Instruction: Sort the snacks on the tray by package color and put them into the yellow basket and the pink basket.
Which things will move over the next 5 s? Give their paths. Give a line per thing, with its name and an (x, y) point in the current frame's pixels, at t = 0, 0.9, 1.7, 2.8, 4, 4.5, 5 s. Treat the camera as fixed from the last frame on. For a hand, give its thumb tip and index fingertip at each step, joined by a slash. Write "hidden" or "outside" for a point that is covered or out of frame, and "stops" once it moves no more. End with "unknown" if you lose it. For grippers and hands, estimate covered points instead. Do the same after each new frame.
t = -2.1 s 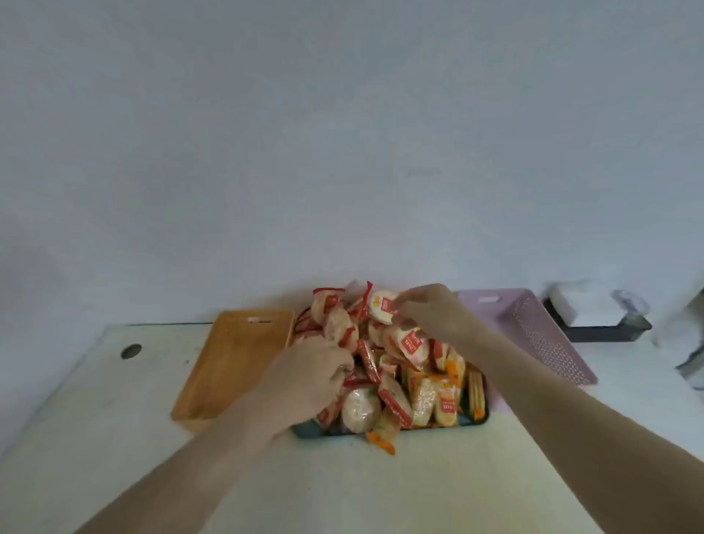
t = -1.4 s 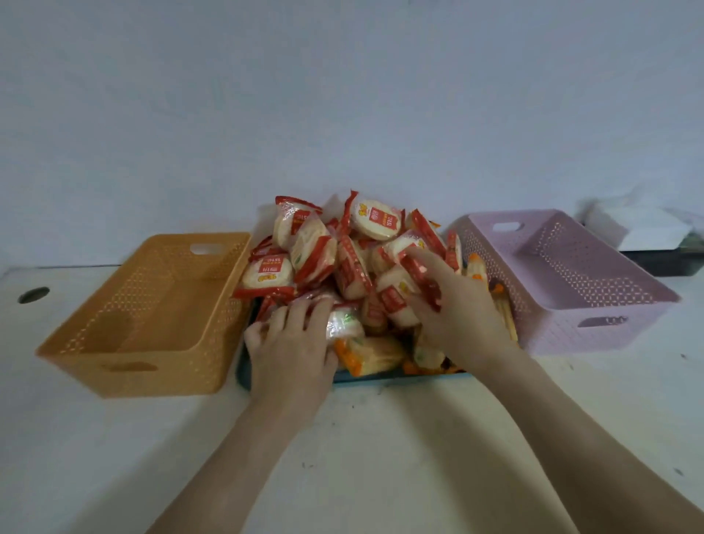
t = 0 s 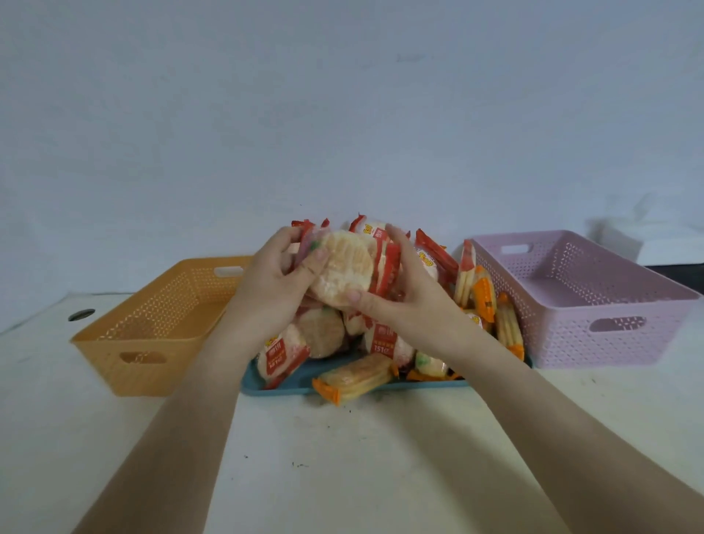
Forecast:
red-wrapped round rice cracker packet: (341, 266) (317, 343) (287, 256) (302, 250) hidden hidden hidden
red-wrapped round rice cracker packet: (383, 266) (407, 320) (399, 289) (348, 245) (174, 316) (174, 316) hidden
bunch of red-wrapped round cracker packets: hidden hidden hidden hidden (320, 317) (328, 270) (207, 292)
left hand: (325, 246)/(325, 235) (328, 348)/(317, 323) (301, 252)/(288, 229) (340, 238)/(310, 228) (337, 327)/(309, 300) (333, 282)/(323, 250) (195, 276)/(186, 259)
right hand: (349, 289)/(381, 224) (407, 305)/(416, 299) (393, 282)/(398, 265) (383, 241)/(373, 244) (335, 318)/(347, 304) (340, 255)/(333, 259) (249, 277)/(260, 250)

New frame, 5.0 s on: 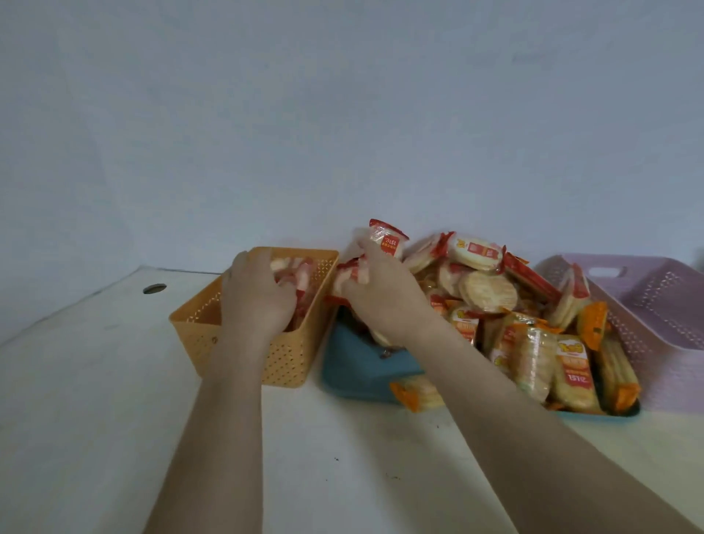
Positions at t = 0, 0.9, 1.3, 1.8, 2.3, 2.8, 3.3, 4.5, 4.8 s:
pink perforated basket: (644, 325) (644, 325) (644, 325) (644, 325) (644, 325) (644, 325) outside (560, 426) (561, 427)
bunch of red-wrapped round cracker packets: (288, 284) (256, 291) stops
orange-wrapped oblong cracker packet: (418, 393) (486, 311) (498, 329) (485, 318) (513, 310) (660, 227) hidden hidden hidden
bunch of orange-wrapped cracker packets: (547, 363) (547, 363) (543, 352) (507, 334) (538, 322) outside (532, 442) stops
left hand: (288, 269)/(276, 250) (497, 346)/(480, 311) (552, 370)/(499, 313) (517, 319)/(479, 295) (525, 282)/(523, 288) (702, 223)/(617, 219) (665, 338)/(646, 334) (456, 412)/(441, 365) (383, 330)/(403, 328)
right hand: (347, 277)/(354, 250) (565, 333)/(585, 289) (534, 351)/(525, 308) (558, 354)/(556, 343) (548, 305)/(536, 297) outside outside (616, 383)/(613, 373) (620, 351)/(632, 328)

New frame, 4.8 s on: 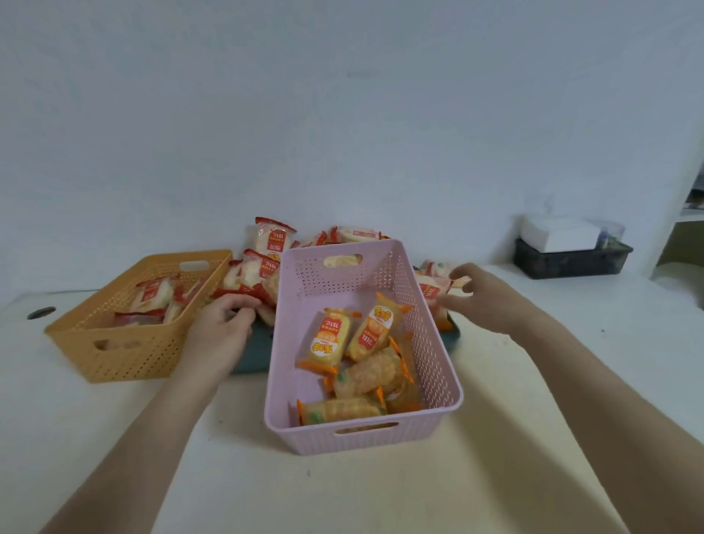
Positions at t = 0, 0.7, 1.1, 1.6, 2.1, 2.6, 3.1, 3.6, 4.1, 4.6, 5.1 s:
pink perforated basket: (357, 347) (357, 347) (357, 347) (357, 347) (357, 347) (357, 347) (357, 347) (360, 352) (364, 415) (347, 359) (347, 359)
red-wrapped round rice cracker packets: (262, 275) (258, 263) (272, 210) (283, 206) (325, 235) (261, 224) (161, 283) stops
red-wrapped round rice cracker packet: (432, 291) (428, 261) (388, 185) (336, 222) (329, 237) (256, 229) (162, 274) stops
left hand: (250, 307)/(266, 303) (266, 265)/(260, 268) (239, 200)/(243, 190) (268, 192)/(257, 186) (301, 227)/(276, 208) (264, 219)/(206, 180) (271, 260)/(264, 259) (289, 319)/(307, 288) (292, 367)/(284, 309) (318, 300)/(322, 295) (329, 314)/(323, 283)
right hand: (431, 294)/(447, 277) (436, 265)/(440, 236) (396, 193)/(392, 174) (342, 202)/(338, 195) (363, 185)/(347, 198) (314, 185)/(312, 185) (348, 248)/(354, 217) (402, 268)/(396, 242) (400, 288)/(388, 286) (395, 304)/(395, 283) (380, 302)/(382, 271)

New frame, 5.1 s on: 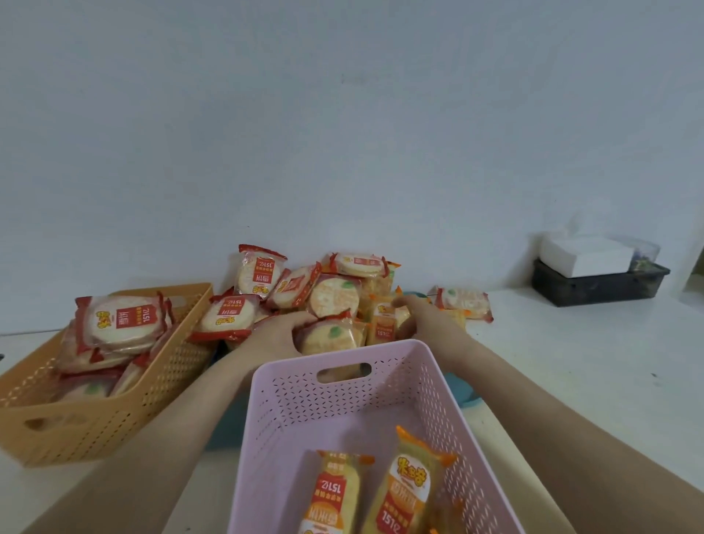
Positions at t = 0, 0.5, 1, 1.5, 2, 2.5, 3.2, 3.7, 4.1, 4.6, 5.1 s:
pink perforated basket: (363, 451) (363, 451) (363, 451) (363, 451) (363, 451) (363, 451) (363, 451) (382, 533) (369, 383) (357, 403) (357, 403)
orange-wrapped oblong cracker packet: (382, 323) (382, 323) (397, 321) (400, 324) (389, 312) (379, 268) (298, 387) (279, 481) (275, 358) stops
bunch of orange-wrapped cracker packets: hidden (430, 311) (438, 318) (429, 302) (431, 317) (444, 265) (367, 389) (401, 480) (370, 395) stops
orange-wrapped oblong cracker packet: outside outside outside outside outside outside outside outside outside outside (311, 403)
orange-wrapped oblong cracker packet: (381, 473) (381, 473) (381, 473) (381, 473) (381, 473) (381, 473) (381, 473) (381, 473) (381, 473) (378, 436) (395, 381)
left hand: (328, 365)/(320, 323) (358, 308)/(368, 290) (399, 341)/(392, 300) (406, 347)/(389, 316) (390, 334)/(394, 292) (385, 295)/(399, 228) (332, 399)/(337, 302) (296, 469)/(275, 367) (268, 351)/(252, 273) (358, 461)/(339, 444) (334, 413)/(329, 366)
right hand: (389, 347)/(388, 307) (435, 318)/(438, 275) (416, 307)/(427, 297) (415, 328)/(421, 294) (406, 317)/(420, 297) (415, 276)/(412, 257) (331, 365)/(342, 291) (438, 385)/(413, 324) (438, 307)/(421, 244) (359, 426)/(381, 404) (423, 372)/(381, 347)

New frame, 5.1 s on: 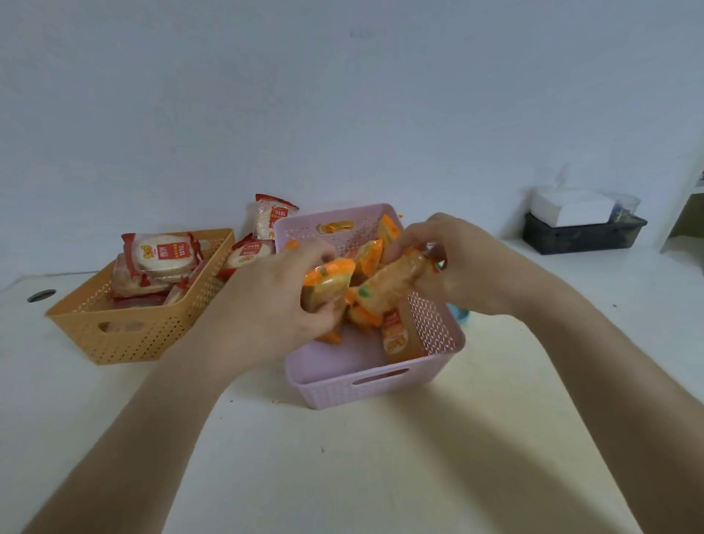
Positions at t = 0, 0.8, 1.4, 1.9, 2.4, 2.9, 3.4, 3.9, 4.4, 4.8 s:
orange-wrapped oblong cracker packet: (297, 265) (297, 265) (297, 265) (297, 265) (297, 265) (297, 265) (297, 265) (297, 265) (315, 272) (327, 278)
orange-wrapped oblong cracker packet: (328, 288) (376, 340) (376, 345) (367, 341) (380, 356) stops
orange-wrapped oblong cracker packet: (391, 283) hidden hidden (400, 307) (432, 341) stops
orange-wrapped oblong cracker packet: (336, 388) (336, 388) (336, 388) (336, 388) (329, 356) (322, 365) stops
orange-wrapped oblong cracker packet: (393, 374) (393, 374) hidden hidden (384, 315) (375, 329) (401, 304) (368, 334) (373, 331) (375, 330)
left hand: (344, 304)/(340, 269) (385, 347)/(364, 345) (388, 351)/(379, 349) (383, 342)/(358, 351) (376, 322)/(370, 347) (343, 321)/(345, 286) (372, 285)/(379, 292) (368, 293)/(376, 296) (323, 328)/(323, 321) (343, 275)/(335, 250)
right hand: (413, 278)/(381, 259) (399, 285)/(405, 292) (379, 302)/(367, 285) (409, 313)/(375, 294) (388, 286)/(379, 291) (380, 306)/(379, 309) (411, 301)/(436, 301) (365, 304)/(357, 292) (360, 325)/(382, 333) (371, 322)/(390, 331)

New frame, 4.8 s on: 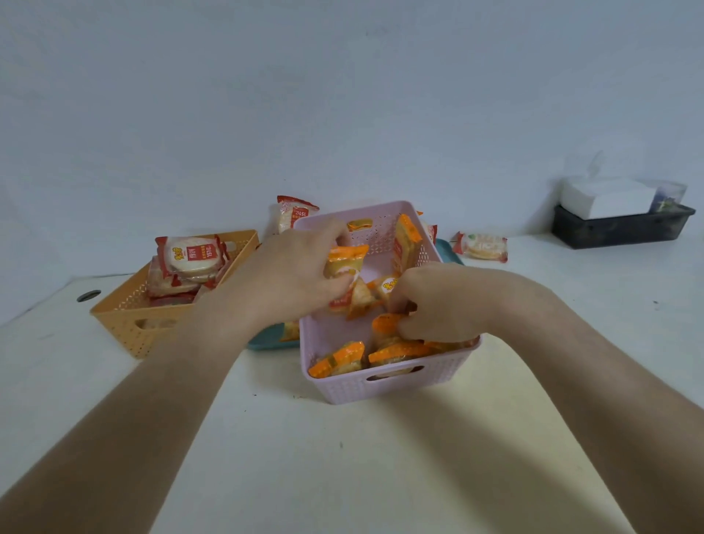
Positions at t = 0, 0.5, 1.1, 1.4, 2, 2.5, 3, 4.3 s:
pink perforated basket: (380, 303) (380, 303) (380, 303) (380, 303) (380, 303) (380, 303) (380, 303) (535, 291)
orange-wrapped oblong cracker packet: (343, 275) (332, 341) (332, 341) (332, 341) (332, 341) (332, 341) (332, 341) hidden
left hand: (358, 272)/(351, 248) (361, 294)/(349, 312) (357, 296)/(350, 269) (359, 281)/(354, 262) (396, 280)/(355, 306) (406, 237)/(409, 198) (371, 310)/(336, 306) (454, 251)/(455, 276)
right hand: (386, 319)/(406, 328) (382, 267)/(400, 283) (388, 311)/(369, 289) (410, 261)/(406, 273) (398, 254)/(408, 269) (424, 234)/(406, 232) (377, 302)/(370, 305) (589, 233)/(581, 256)

